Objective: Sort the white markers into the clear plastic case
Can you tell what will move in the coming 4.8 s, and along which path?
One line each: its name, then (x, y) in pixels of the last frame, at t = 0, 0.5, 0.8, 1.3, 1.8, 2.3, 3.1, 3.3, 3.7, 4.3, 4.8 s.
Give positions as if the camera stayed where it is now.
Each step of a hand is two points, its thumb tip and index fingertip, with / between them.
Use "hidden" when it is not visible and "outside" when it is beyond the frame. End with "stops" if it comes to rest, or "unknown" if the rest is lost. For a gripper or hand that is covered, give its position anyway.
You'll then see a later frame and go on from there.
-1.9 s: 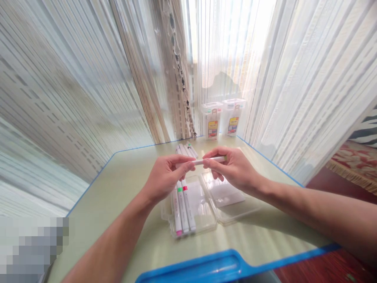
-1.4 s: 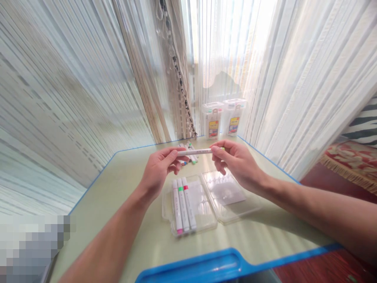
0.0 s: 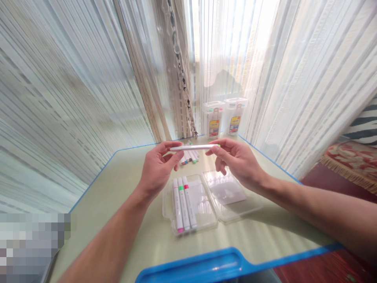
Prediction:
left hand: (187, 155)/(183, 146) (182, 149)/(185, 149) (181, 147)/(186, 149) (183, 147)/(187, 150) (189, 151)/(189, 149) (178, 144)/(185, 147) (178, 146)/(184, 147) (176, 145)/(183, 147) (176, 144)/(182, 149) (183, 152)/(184, 149) (183, 148)/(183, 148)

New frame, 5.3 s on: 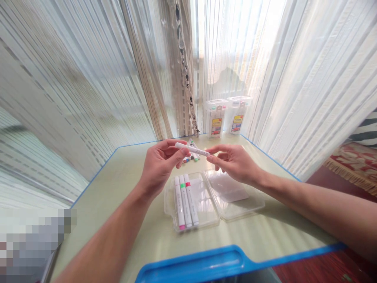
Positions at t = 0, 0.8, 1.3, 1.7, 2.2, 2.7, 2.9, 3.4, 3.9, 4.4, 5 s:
white marker with lime green band: (193, 150) (201, 165) (201, 166) (190, 153) (183, 152) (182, 154) (189, 161) (197, 172) (201, 185) (198, 199) (197, 202)
left hand: (192, 151)/(189, 146) (201, 176)/(200, 165) (202, 176)/(202, 166) (186, 143)/(188, 147) (172, 146)/(175, 144) (174, 147)/(178, 145) (180, 148)/(181, 147) (194, 154)/(190, 155) (194, 158)/(195, 174) (197, 165)/(194, 178) (195, 168)/(191, 177)
right hand: (206, 159)/(204, 156) (206, 166)/(202, 165) (206, 166)/(201, 166) (205, 168)/(200, 161) (212, 159)/(200, 156) (211, 160)/(201, 159) (207, 175)/(200, 159) (205, 196)/(199, 185) (209, 207)/(206, 200) (206, 225)/(200, 216) (207, 222)/(202, 215)

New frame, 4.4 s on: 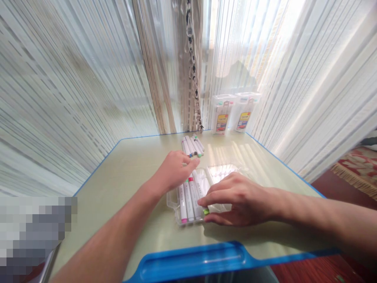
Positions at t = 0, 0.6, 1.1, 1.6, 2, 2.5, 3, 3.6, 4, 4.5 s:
white marker with purple band: hidden hidden hidden hidden hidden hidden (177, 148) (169, 149) (169, 149) (205, 147)
left hand: (201, 161)/(196, 174) (198, 163)/(194, 173) (198, 164)/(192, 174) (197, 171)/(195, 179) (191, 170)/(198, 177) (187, 155)/(195, 154) (181, 151)/(181, 157) (167, 155)/(164, 152) (168, 156)/(161, 157) (200, 155)/(197, 158)
right hand: (207, 220)/(201, 211) (208, 217)/(204, 211) (211, 226)/(205, 212) (211, 225)/(207, 212) (209, 226)/(207, 211) (210, 228)/(205, 212) (213, 226)/(205, 210) (213, 224)/(206, 211) (212, 225)/(206, 212) (217, 153)/(220, 146)

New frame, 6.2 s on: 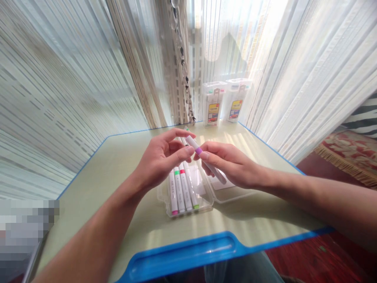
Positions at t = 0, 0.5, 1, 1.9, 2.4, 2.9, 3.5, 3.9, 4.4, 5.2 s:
white marker with purple band: (206, 160) (201, 150) (205, 137) (207, 141) (201, 145) (195, 135) (192, 134) (192, 133) (194, 132) (197, 140)
left hand: (197, 149)/(195, 140) (190, 145)/(190, 148) (188, 146)/(194, 135) (194, 149)/(190, 146) (196, 146)/(188, 149) (180, 135)/(181, 138) (167, 130)/(176, 133) (179, 135)/(181, 133) (175, 131)/(182, 130) (193, 146)/(186, 143)
right hand: (198, 154)/(203, 168) (201, 151)/(199, 150) (209, 134)/(212, 135) (205, 146)/(211, 142) (202, 146)/(207, 146) (216, 132)/(207, 133) (211, 135)/(208, 131) (208, 137)/(207, 132) (211, 129)/(208, 128) (205, 142)/(207, 137)

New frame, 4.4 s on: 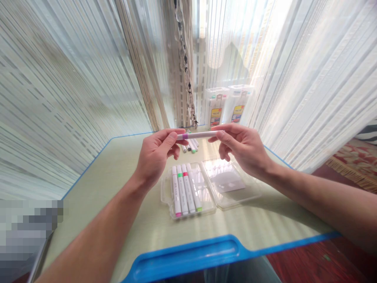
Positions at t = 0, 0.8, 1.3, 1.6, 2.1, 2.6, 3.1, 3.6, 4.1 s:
white marker with purple band: (199, 135) (201, 143) (200, 137) (197, 135) (198, 136) (202, 148) (203, 144) (201, 140) (199, 137)
left hand: (181, 134)/(187, 133) (197, 149)/(191, 145) (187, 139)/(189, 136) (177, 132)/(185, 134) (185, 136)/(185, 138) (200, 153)/(189, 153) (198, 148)/(194, 148) (195, 145)/(195, 140) (189, 139)/(192, 136)
right hand: (215, 132)/(212, 132) (209, 145)/(210, 140) (214, 135)/(214, 136) (217, 135)/(213, 135) (217, 131)/(212, 137) (206, 153)/(212, 148) (210, 141)/(210, 143) (215, 132)/(214, 137) (216, 131)/(213, 136)

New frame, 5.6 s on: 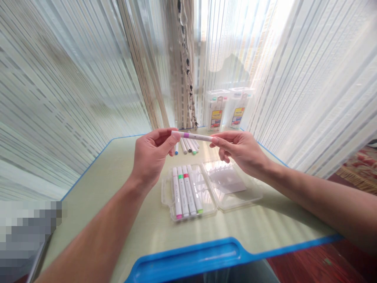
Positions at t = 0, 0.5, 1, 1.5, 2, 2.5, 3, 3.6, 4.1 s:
white marker with purple band: (194, 136) (199, 151) (196, 145) (195, 150) (199, 155) (200, 161) (202, 165) (201, 184) (202, 188)
left hand: (183, 136)/(179, 131) (202, 158)/(198, 145) (195, 143)/(196, 140) (182, 141)/(184, 143) (190, 145)/(191, 152) (196, 146)/(185, 162) (195, 152)/(195, 154) (196, 165)/(197, 168) (196, 166)/(195, 168)
right hand: (211, 141)/(208, 141) (203, 162)/(202, 157) (206, 157)/(204, 154) (210, 163)/(204, 150) (213, 171)/(208, 156) (213, 178)/(211, 166) (211, 180)/(213, 181) (209, 203)/(209, 208) (208, 209)/(212, 216)

